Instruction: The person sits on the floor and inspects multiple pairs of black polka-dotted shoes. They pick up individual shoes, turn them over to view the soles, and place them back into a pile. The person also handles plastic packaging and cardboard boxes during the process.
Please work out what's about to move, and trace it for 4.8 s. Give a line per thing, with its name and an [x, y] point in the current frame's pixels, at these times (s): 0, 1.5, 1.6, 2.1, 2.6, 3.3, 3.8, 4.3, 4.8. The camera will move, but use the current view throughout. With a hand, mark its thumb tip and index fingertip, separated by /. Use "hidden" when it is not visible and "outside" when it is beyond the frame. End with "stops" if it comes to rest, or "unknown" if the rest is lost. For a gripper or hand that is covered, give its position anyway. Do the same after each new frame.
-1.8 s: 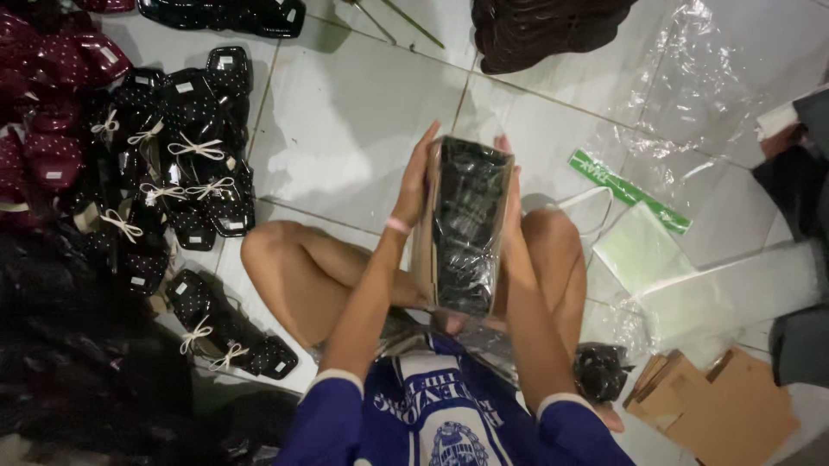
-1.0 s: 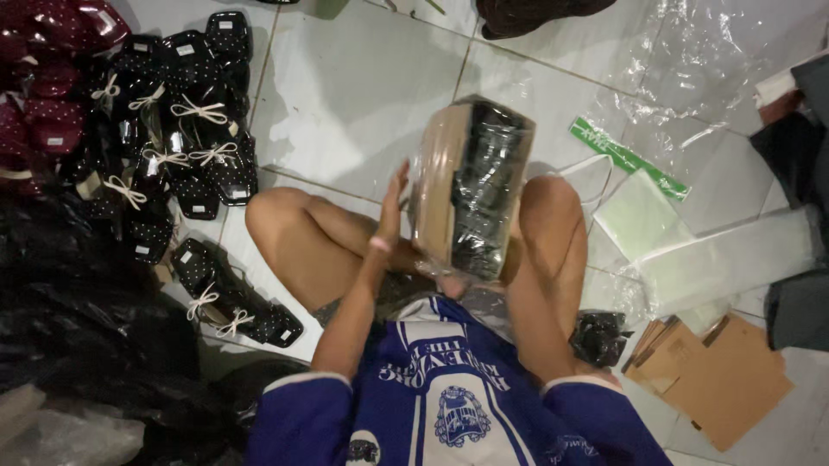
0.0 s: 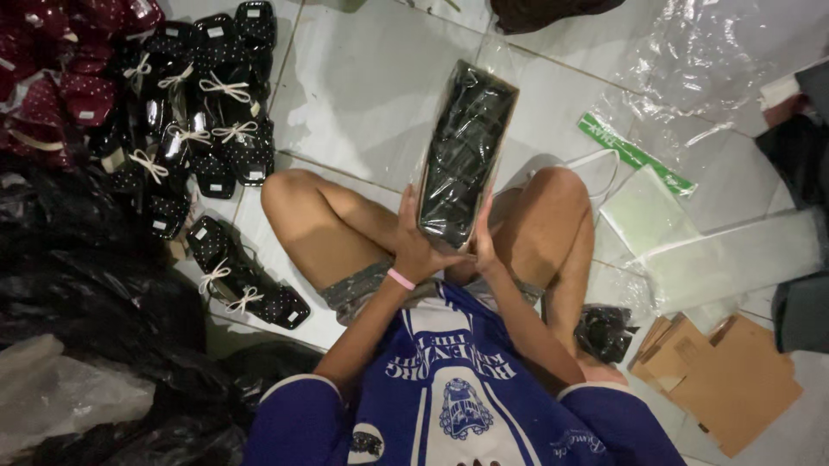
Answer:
plastic-wrapped cardboard pack of shoes: [466, 155] [403, 140] [418, 158] [562, 233] outside outside outside outside outside
left hand: [470, 256]/[408, 196] [349, 155]/[339, 146] [358, 165]/[342, 152] [516, 285]/[533, 202] outside/[624, 432] outside [524, 387]/[535, 370] [393, 277]/[398, 261] [387, 221]/[388, 210]
right hand: [489, 205]/[480, 181] [457, 124]/[456, 117] [468, 141]/[468, 132] [580, 262]/[581, 247] outside outside outside [670, 359]/[680, 355] [605, 354]/[621, 353]

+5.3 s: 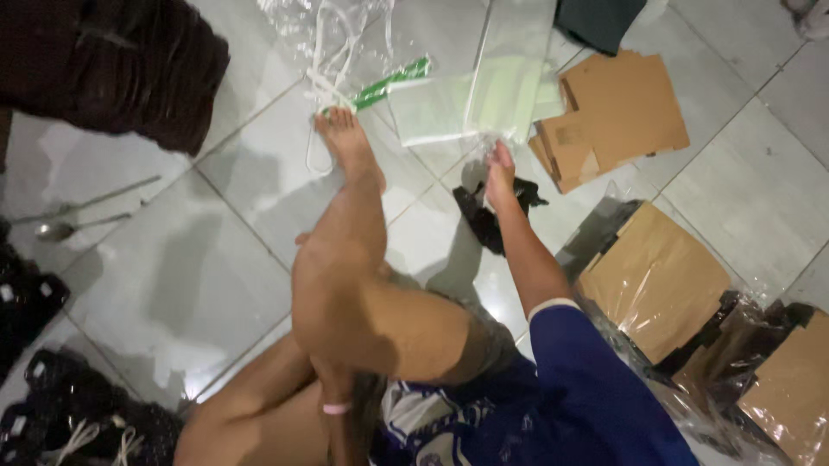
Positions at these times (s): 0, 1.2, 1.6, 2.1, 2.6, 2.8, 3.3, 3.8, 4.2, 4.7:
clear plastic bag: [508, 71] [523, 61] [542, 48] [592, 70] [677, 59] [716, 31] [584, 87] [398, 159] [395, 186] [385, 258]
left hand: [351, 318]/[341, 305] [390, 190]/[379, 174] [377, 228]/[364, 211] [378, 229]/[361, 212] [390, 240]/[364, 206] [392, 244]/[365, 203] [440, 304]/[413, 266] [340, 285]/[358, 247] [287, 348]/[302, 279] [271, 351]/[262, 340]
right hand: [487, 150]/[497, 128] [500, 135]/[506, 133] [593, 44]/[587, 40] [725, 5]/[723, 11] outside [788, 22]/[789, 15] outside outside [381, 3]/[367, 39] [379, 112]/[390, 121]

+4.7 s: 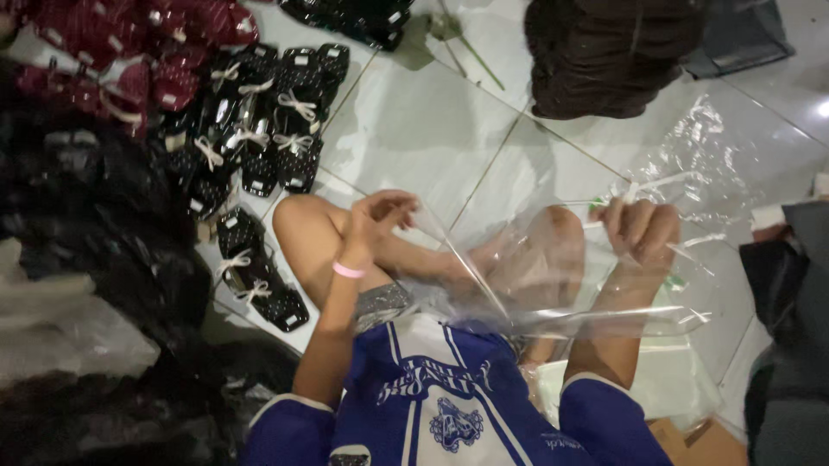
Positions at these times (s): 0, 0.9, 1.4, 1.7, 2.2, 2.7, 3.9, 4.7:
clear plastic bag: [551, 265] [507, 217] [389, 215] [362, 224] [384, 199] [388, 191] [474, 234] [432, 214]
left hand: [404, 210]/[409, 200] [458, 214]/[467, 206] [385, 222]/[382, 217] [314, 231]/[311, 225] [347, 200]/[352, 193] [454, 269]/[455, 264] [413, 358]/[418, 357] [357, 212]/[365, 208]
right hand: [662, 217]/[652, 228] [562, 140]/[561, 138] [372, 236]/[372, 209] [391, 204]/[383, 202] [421, 214]/[425, 196] [442, 153]/[437, 144] [488, 95]/[502, 91] [433, 110]/[439, 114]

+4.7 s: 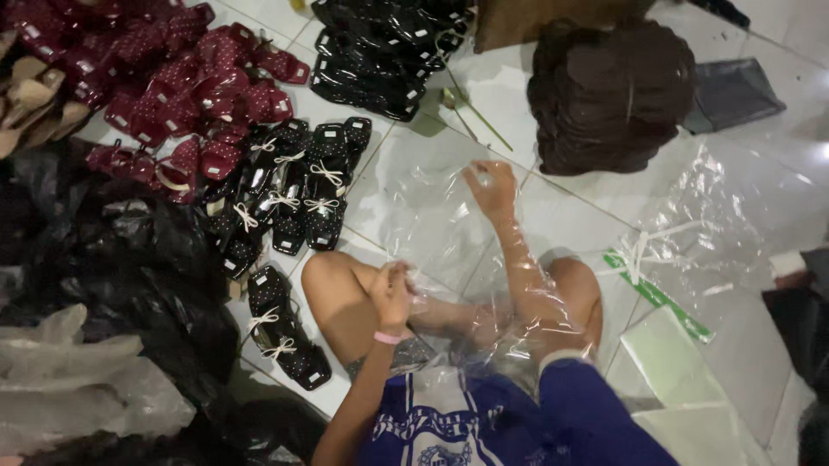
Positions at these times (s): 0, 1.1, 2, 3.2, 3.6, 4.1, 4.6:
clear plastic bag: [473, 265] [535, 165] [549, 190] [555, 217] [541, 233] [508, 253] [532, 234]
left hand: [401, 264]/[408, 260] [534, 273]/[527, 258] [490, 191]/[457, 170] [439, 230]/[436, 226] [446, 197]/[421, 164] [414, 208]/[405, 189] [320, 310]/[309, 304]
right hand: [472, 168]/[478, 171] [498, 94]/[575, 69] [637, 116]/[608, 87] [576, 114]/[617, 89] [468, 189]/[467, 178] [464, 248]/[469, 234] [654, 256]/[678, 256]

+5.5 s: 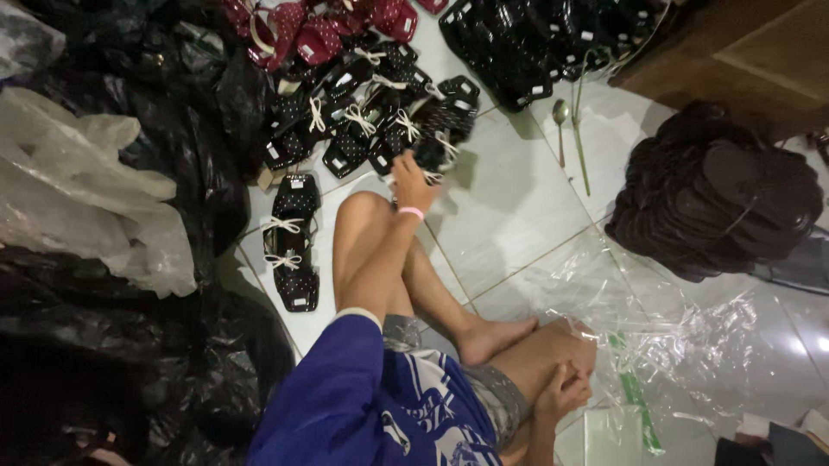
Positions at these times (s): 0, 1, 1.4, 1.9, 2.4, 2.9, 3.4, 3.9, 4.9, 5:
black polka-dot shoe with white bow: [447, 116] [487, 218] [492, 173] [461, 203] [465, 223] [512, 198] [510, 204] [513, 215] [440, 311] [442, 290]
black polka-dot shoe with white bow: [425, 162] [467, 267] [473, 256] [486, 257] [485, 250] [472, 268] [476, 265] [483, 273] [512, 365] [504, 336]
left hand: [445, 183]/[409, 152] [483, 231]/[459, 198] [489, 184]/[468, 155] [455, 228]/[446, 192] [460, 241]/[445, 200] [490, 218]/[494, 207] [484, 254]/[464, 236] [492, 276]/[477, 234] [405, 303]/[453, 301] [403, 288]/[418, 266]
right hand: [563, 360]/[581, 361] [448, 296]/[486, 269] [450, 293]/[484, 270] [485, 287]/[496, 273] [479, 288]/[487, 271] [477, 293]/[485, 275] [514, 228]/[533, 228] [507, 260]/[513, 254] [513, 351]/[523, 309] [512, 337]/[528, 304]

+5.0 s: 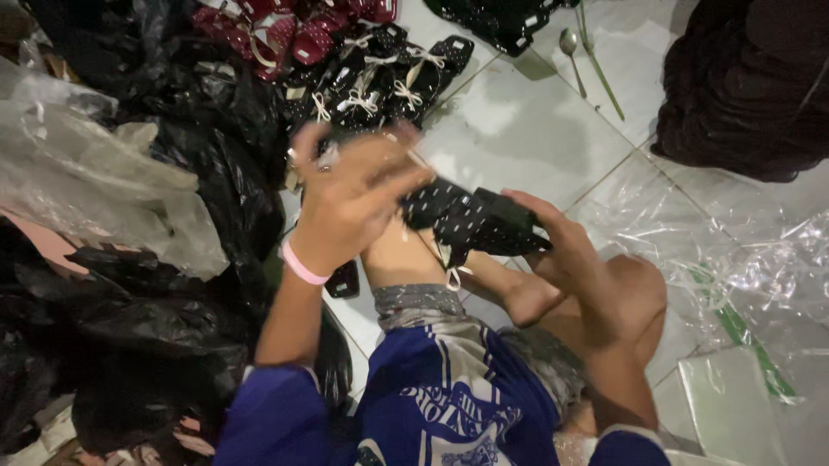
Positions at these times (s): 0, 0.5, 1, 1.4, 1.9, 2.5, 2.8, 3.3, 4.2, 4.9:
black polka-dot shoe with white bow: [434, 201] [467, 165] [473, 184] [450, 153] [423, 127] [400, 101] [399, 107] [418, 122] [426, 157] [411, 146]
black polka-dot shoe with white bow: [499, 230] [499, 233] [500, 265] [482, 240] [452, 227] [412, 221] [409, 231] [448, 220] [440, 172] [440, 172]
left hand: [389, 195]/[390, 161] [465, 197]/[457, 162] [462, 218]/[457, 179] [438, 175]/[449, 141] [406, 138]/[429, 94] [363, 105]/[411, 60] [363, 114]/[414, 73] [426, 141]/[394, 114] [401, 126]/[396, 119] [387, 127]/[374, 107]
right hand: [519, 244]/[519, 197] [514, 264]/[526, 222] [524, 300]/[535, 264] [509, 275]/[517, 245] [485, 271]/[493, 230] [442, 264]/[447, 209] [430, 232]/[429, 170] [444, 211]/[467, 135] [516, 191]/[498, 178] [403, 133]/[389, 81]

